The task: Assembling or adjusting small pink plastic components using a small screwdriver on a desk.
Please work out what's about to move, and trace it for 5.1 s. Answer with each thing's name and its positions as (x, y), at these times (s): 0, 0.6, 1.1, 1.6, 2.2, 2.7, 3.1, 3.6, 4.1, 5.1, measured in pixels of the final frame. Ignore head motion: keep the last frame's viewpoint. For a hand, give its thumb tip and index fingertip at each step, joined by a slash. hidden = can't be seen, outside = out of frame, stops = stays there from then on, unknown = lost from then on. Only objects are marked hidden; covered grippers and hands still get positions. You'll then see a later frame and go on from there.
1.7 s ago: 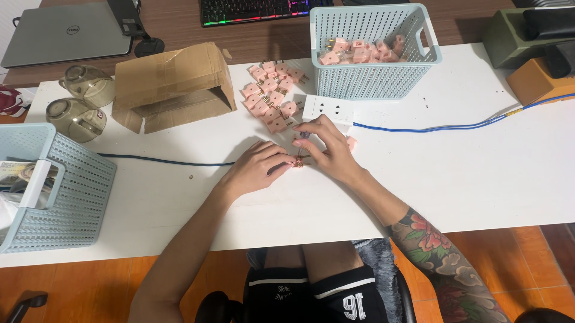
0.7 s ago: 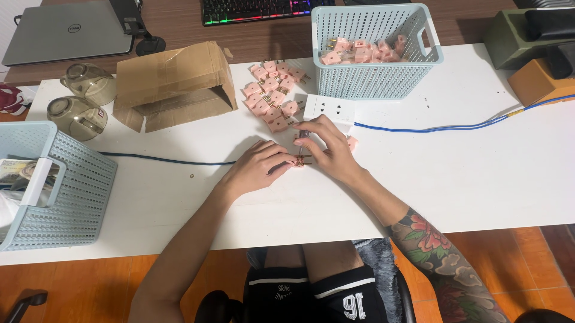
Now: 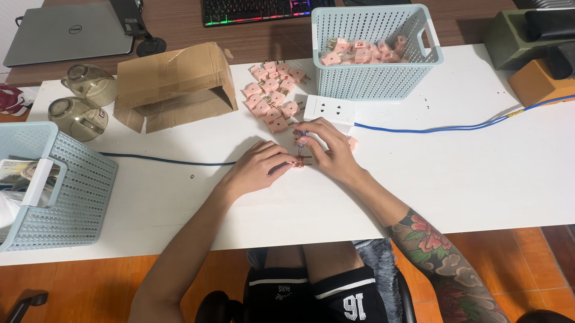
small screwdriver: (302, 141) (324, 133) (324, 156) (321, 158) (320, 160) (322, 154) (322, 152) (323, 151) (328, 143) (329, 144)
brass plug pin: (307, 165) (307, 165) (305, 163) (304, 163) (303, 163) (301, 160) (300, 157) (300, 153) (301, 142) (301, 136)
left hand: (291, 166)/(292, 162) (290, 167)/(295, 160) (292, 167)/(296, 161) (293, 167)/(296, 161) (294, 167)/(295, 162) (295, 167)/(296, 160) (293, 156)/(290, 159) (294, 154)/(292, 159) (297, 140)/(297, 144) (296, 138)/(300, 137)
right hand: (301, 139)/(295, 126) (311, 136)/(310, 121) (309, 162)/(313, 159) (305, 165)/(311, 161) (303, 165)/(309, 163) (304, 162)/(306, 158) (302, 159)/(304, 154) (304, 158)/(304, 153) (306, 146)/(305, 141) (305, 139)/(304, 135)

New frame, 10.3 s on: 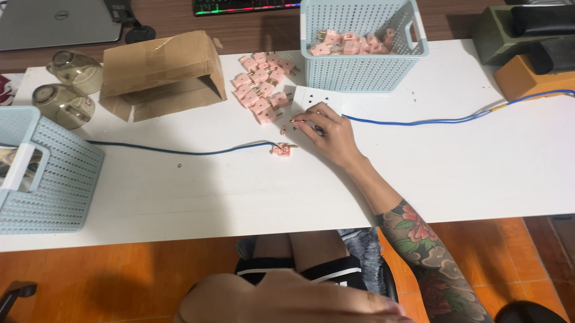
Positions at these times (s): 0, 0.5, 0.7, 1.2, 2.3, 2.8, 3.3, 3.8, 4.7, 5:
small screwdriver: (319, 131) (322, 128) (330, 126) (328, 127) (313, 143) (309, 144) (307, 147) (308, 147) (331, 143) (330, 144)
brass plug pin: (294, 120) (295, 118) (302, 119) (298, 122) (288, 143) (287, 146) (285, 145) (286, 144) (289, 144) (290, 144)
left hand: outside (435, 311)/(444, 320) (353, 263)/(359, 282) (264, 126)/(275, 113) (283, 151)/(281, 148) (281, 151)/(280, 147) (275, 154)/(277, 147) (278, 152)/(280, 146) (278, 148)/(278, 150) (280, 147)/(281, 147)
right hand: (297, 123)/(296, 120) (300, 122)/(297, 119) (303, 121)/(303, 118) (303, 125)/(302, 120) (294, 150)/(294, 145) (290, 151)/(291, 145) (288, 151)/(287, 146) (291, 148)/(290, 144) (297, 151)/(294, 149) (297, 150)/(293, 148)

